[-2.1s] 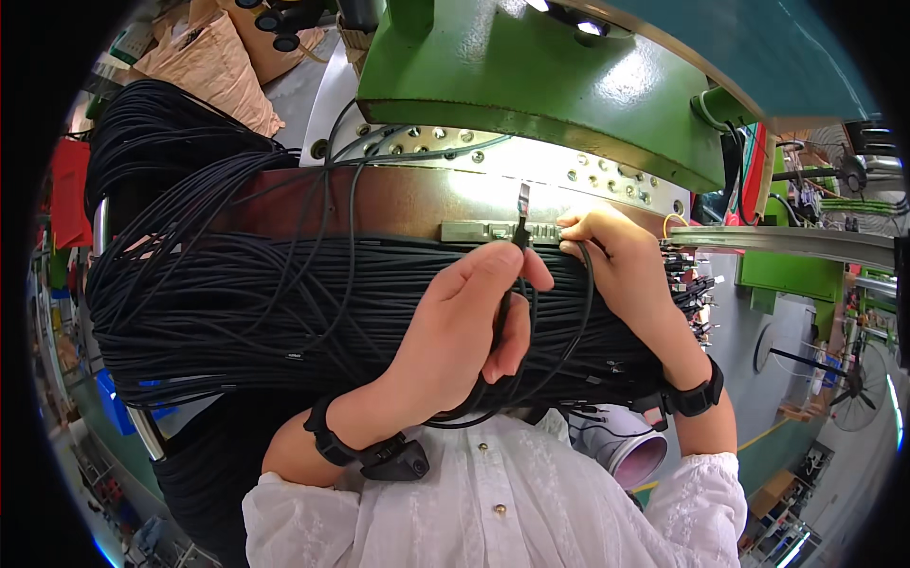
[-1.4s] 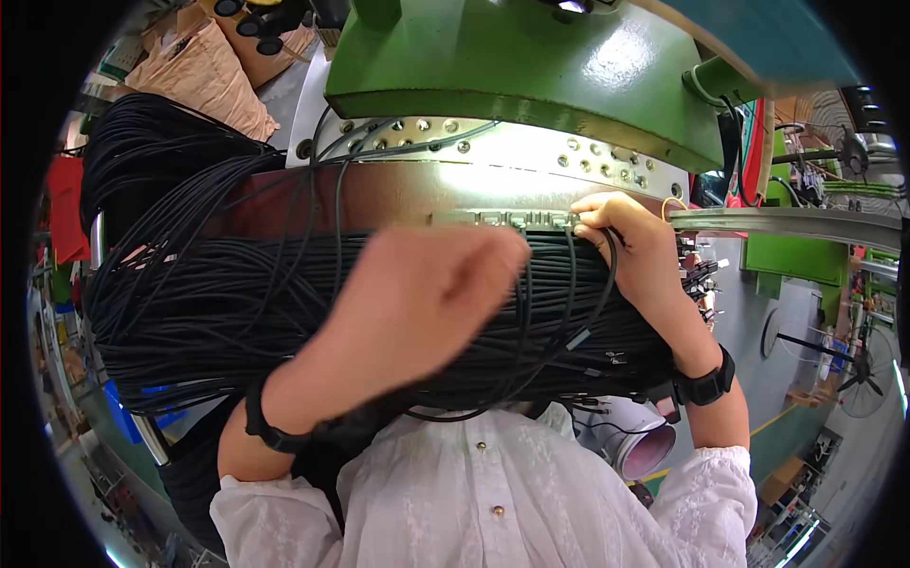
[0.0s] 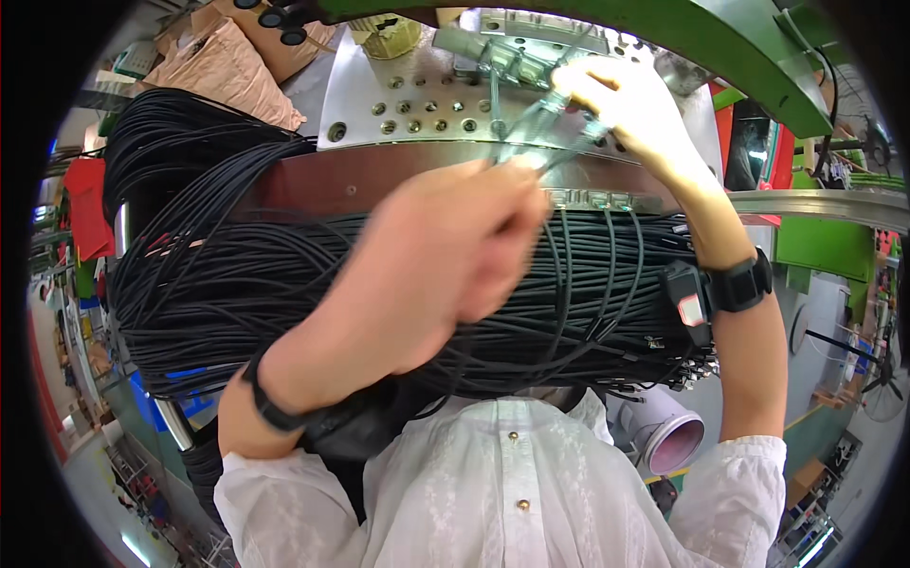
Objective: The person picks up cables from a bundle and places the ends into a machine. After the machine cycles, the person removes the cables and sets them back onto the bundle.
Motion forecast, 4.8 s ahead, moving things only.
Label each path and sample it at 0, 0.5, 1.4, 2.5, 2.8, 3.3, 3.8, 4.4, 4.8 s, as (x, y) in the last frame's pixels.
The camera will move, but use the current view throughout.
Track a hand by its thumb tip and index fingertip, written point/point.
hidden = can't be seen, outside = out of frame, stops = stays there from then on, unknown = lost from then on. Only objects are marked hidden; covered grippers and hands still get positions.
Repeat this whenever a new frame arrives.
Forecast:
slotted metal jig bar: (580, 200) (542, 198) hidden hidden hidden hidden hidden hidden hidden
slotted metal jig bar: (505, 57) (524, 123) stops
bunch of four black cables: (523, 149) (247, 102) hidden hidden hidden hidden hidden hidden hidden
bunch of four black cables: (597, 277) (589, 275) (553, 103) (552, 107) (555, 109) (555, 109) (555, 109) (555, 109) (547, 146)
black branched plastic runner: (520, 74) (555, 163) (555, 163) (555, 163) (555, 163) (555, 163) (555, 163) (555, 163) hidden
left hand: (501, 141)/(491, 198) (200, 90)/(213, 79) (536, 37)/(542, 25) (508, 30)/(505, 18) (507, 41)/(504, 14) (370, 375)/(364, 358) (383, 351)/(376, 335) (620, 379)/(638, 286) (480, 251)/(472, 211)
right hand: (554, 88)/(549, 87) (569, 192)/(566, 158) (606, 54)/(601, 36) (603, 61)/(606, 44) (620, 67)/(625, 37) (677, 356)/(684, 343) (659, 361)/(662, 346) (697, 221)/(687, 198) (779, 269)/(780, 242)

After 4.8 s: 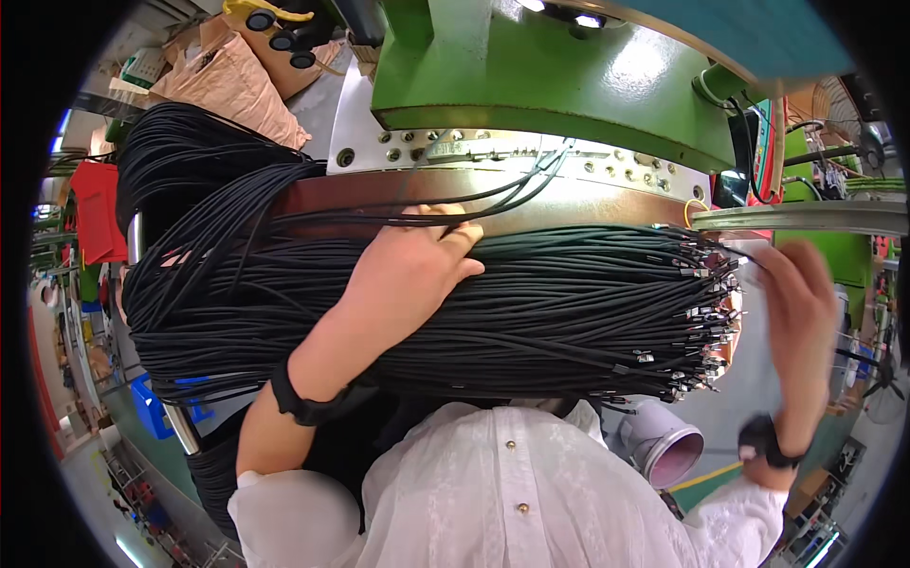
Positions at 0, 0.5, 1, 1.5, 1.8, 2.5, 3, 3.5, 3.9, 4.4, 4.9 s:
slotted metal jig bar: (509, 151) (508, 153) (549, 220) (523, 231) (523, 231) (523, 231) (508, 228) (548, 231) (531, 229) (562, 233) (562, 233)
bunch of four black cables: (537, 173) (518, 177) stops
bunch of four black cables: hidden (601, 340) (612, 308) (533, 288) (483, 285) (415, 285) (413, 280) (431, 302) (441, 287) (507, 303) (527, 311)
left hand: (475, 273)/(468, 235) (560, 371)/(543, 351) (599, 349)/(618, 366) (552, 301)/(575, 302) (530, 284)/(564, 288) (478, 273)/(520, 294) (491, 282)/(532, 307) (535, 316)/(565, 314) (504, 269)/(543, 295) (562, 318)/(556, 341) (564, 336)/(538, 350)
right hand: (764, 282)/(763, 255) (557, 179)/(550, 151) (605, 223)/(590, 205) (568, 230)/(538, 260) (538, 296)/(543, 264) (551, 271)/(532, 251) (536, 262)/(525, 247) (559, 222)/(564, 210) (553, 239)/(545, 223) (588, 309)/(579, 288) (601, 287)/(607, 295)

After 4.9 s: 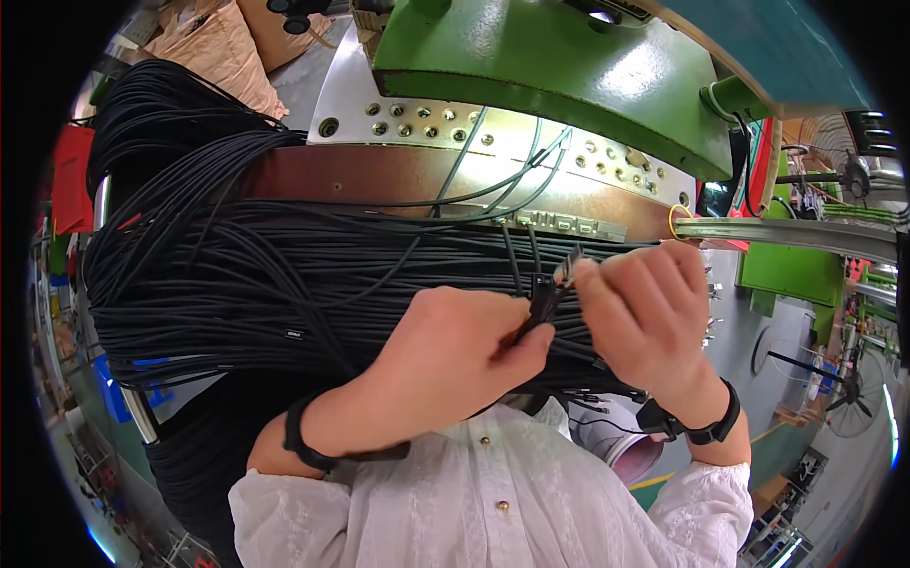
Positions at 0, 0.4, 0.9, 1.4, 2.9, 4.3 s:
slotted metal jig bar: hidden hidden hidden hidden (498, 96) (527, 139)
slotted metal jig bar: (555, 224) (538, 221) (533, 219) (543, 220) (527, 220) hidden
bunch of four black cables: (537, 298) (527, 286) (582, 264) (570, 278) (552, 283) (546, 129)
black branched plastic runner: hidden hidden hidden hidden (528, 113) (528, 154)
left hand: (548, 330)/(518, 344) (445, 202)/(520, 217) (584, 276)/(596, 340) (501, 209)/(496, 183) (299, 124)/(292, 196) (521, 60)/(520, 54)
right hand: (588, 282)/(595, 291) (571, 235)/(575, 226) (600, 258)/(600, 227) (599, 236)/(601, 231) (556, 118)/(553, 130) (593, 101)/(595, 88)

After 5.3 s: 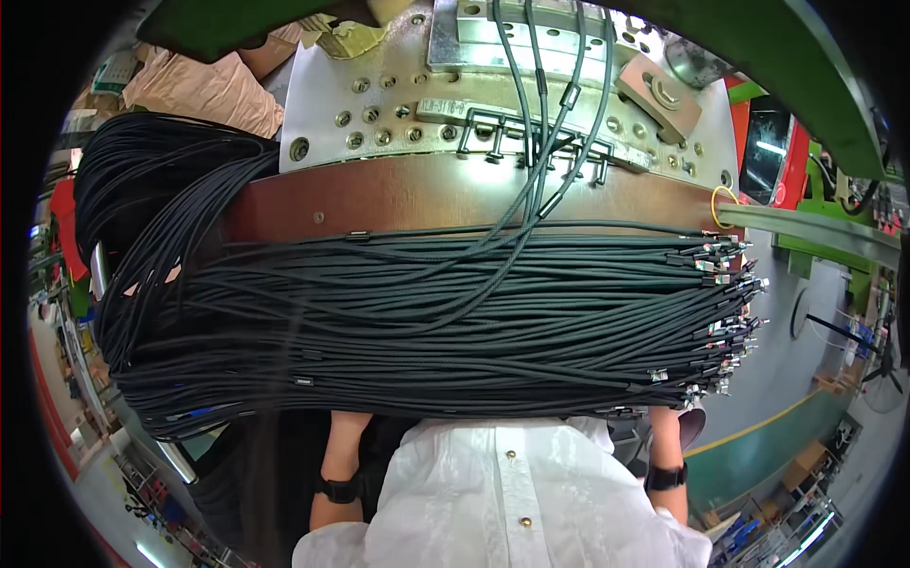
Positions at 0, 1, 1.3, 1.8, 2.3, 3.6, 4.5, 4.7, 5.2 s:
slotted metal jig bar: (533, 129) (533, 129) (533, 129) (533, 129) (537, 162) (551, 250) (551, 250) (551, 250) (515, 240)
bunch of four black cables: (557, 97) (557, 97) (511, 158) (489, 172) (522, 164) stops
bunch of four black cables: hidden hidden hidden hidden (701, 315) (472, 348) (505, 337) (490, 347) (488, 323)
black branched plastic runner: (535, 142) (535, 142) (526, 149) (789, 341) hidden hidden hidden hidden hidden
left hand: (376, 374)/(368, 356) (558, 493)/(600, 415) (546, 291)/(509, 211) (477, 255)/(461, 242) (661, 331)/(627, 313) (498, 361)/(534, 338) (518, 346)/(551, 351) (498, 325)/(542, 336) unknown
right hand: (648, 383)/(652, 361) (774, 296)/(779, 268) (580, 168)/(557, 121) (808, 338)/(815, 299) (610, 175)/(590, 147) (571, 256)/(550, 242) (656, 285)/(633, 252) (609, 251)/(583, 224) (562, 278)/(546, 254)

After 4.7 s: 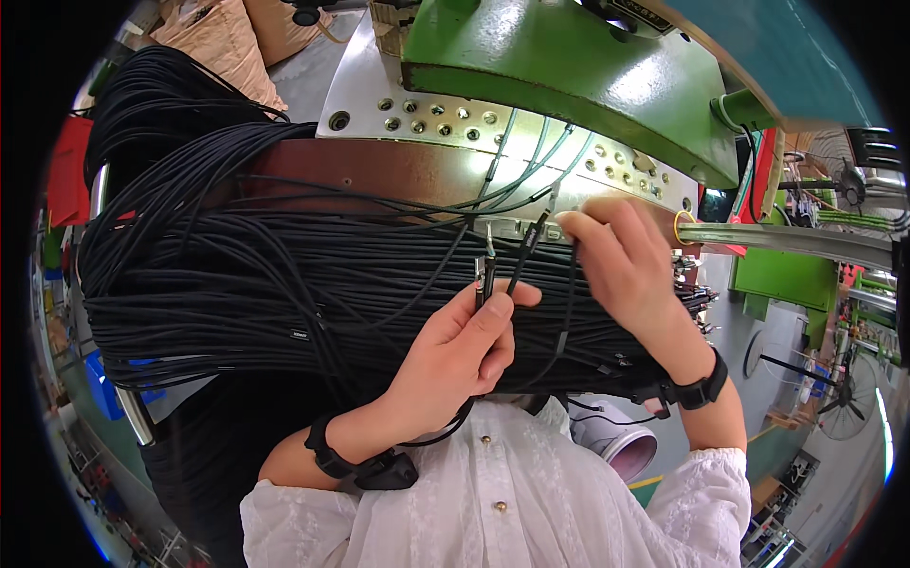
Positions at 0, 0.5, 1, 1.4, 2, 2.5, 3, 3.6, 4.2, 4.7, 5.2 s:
slotted metal jig bar: (543, 231) (513, 227) (525, 228) (527, 228) (540, 232) (554, 233) (546, 231) (585, 232) (585, 232) (582, 162) (577, 107)
slotted metal jig bar: hidden hidden hidden hidden hidden hidden hidden (548, 63) (533, 137) (543, 147) (543, 147)
bunch of four black cables: (529, 168) (529, 168) (529, 168) (529, 168) (529, 168) (529, 168) (529, 168) (536, 158) (294, 104) hidden hidden
bunch of four black cables: (509, 281) (501, 272) (539, 284) (537, 274) (582, 290) (600, 288) (587, 296) (587, 298) (587, 298) (532, 147) (556, 131)
right hand: (588, 247)/(571, 219) (547, 265)/(536, 243) (571, 251)/(567, 231) (559, 246)/(563, 235) (595, 246)/(597, 238) (622, 245)/(624, 230) (610, 252)/(615, 240) (608, 72)/(609, 74) (582, 198)/(585, 169) (586, 69)/(589, 47) (612, 104)/(616, 94)

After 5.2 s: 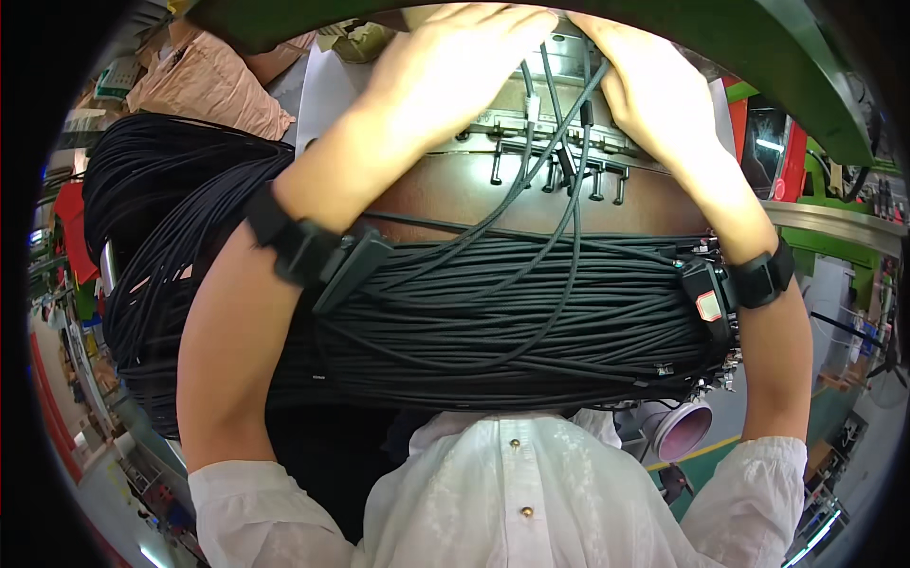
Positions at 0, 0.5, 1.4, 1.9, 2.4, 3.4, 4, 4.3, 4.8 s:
slotted metal jig bar: (577, 82) (561, 31) hidden hidden hidden hidden hidden hidden hidden
slotted metal jig bar: (547, 132) (547, 132) (547, 132) (547, 132) (547, 132) (547, 132) (553, 191) (581, 245) (550, 246)
bunch of four black cables: (562, 111) (563, 109) (552, 121) (552, 121) (552, 121) (479, 147) (526, 159) stops
bunch of four black cables: hidden hidden hidden hidden hidden hidden (608, 320) (601, 311) (413, 301)
black branched plastic runner: (559, 168) (559, 168) (559, 168) (559, 168) (559, 168) (816, 358) hidden hidden hidden
left hand: (513, 26)/(513, 20) (496, 30)/(493, 11) (399, 492)/(442, 441) (386, 372)/(374, 350) (413, 409)/(411, 391) (536, 266)/(510, 262) (597, 369)/(612, 388) (593, 340)/(611, 354) (429, 324)/(473, 346)
right hand: (622, 67)/(624, 55) (617, 55)/(621, 51) (801, 337)/(807, 314) (675, 355)/(683, 339) (709, 356)/(714, 339) (838, 328)/(840, 305) (604, 191)/(596, 165) (647, 269)/(650, 247) (585, 259)/(574, 247)

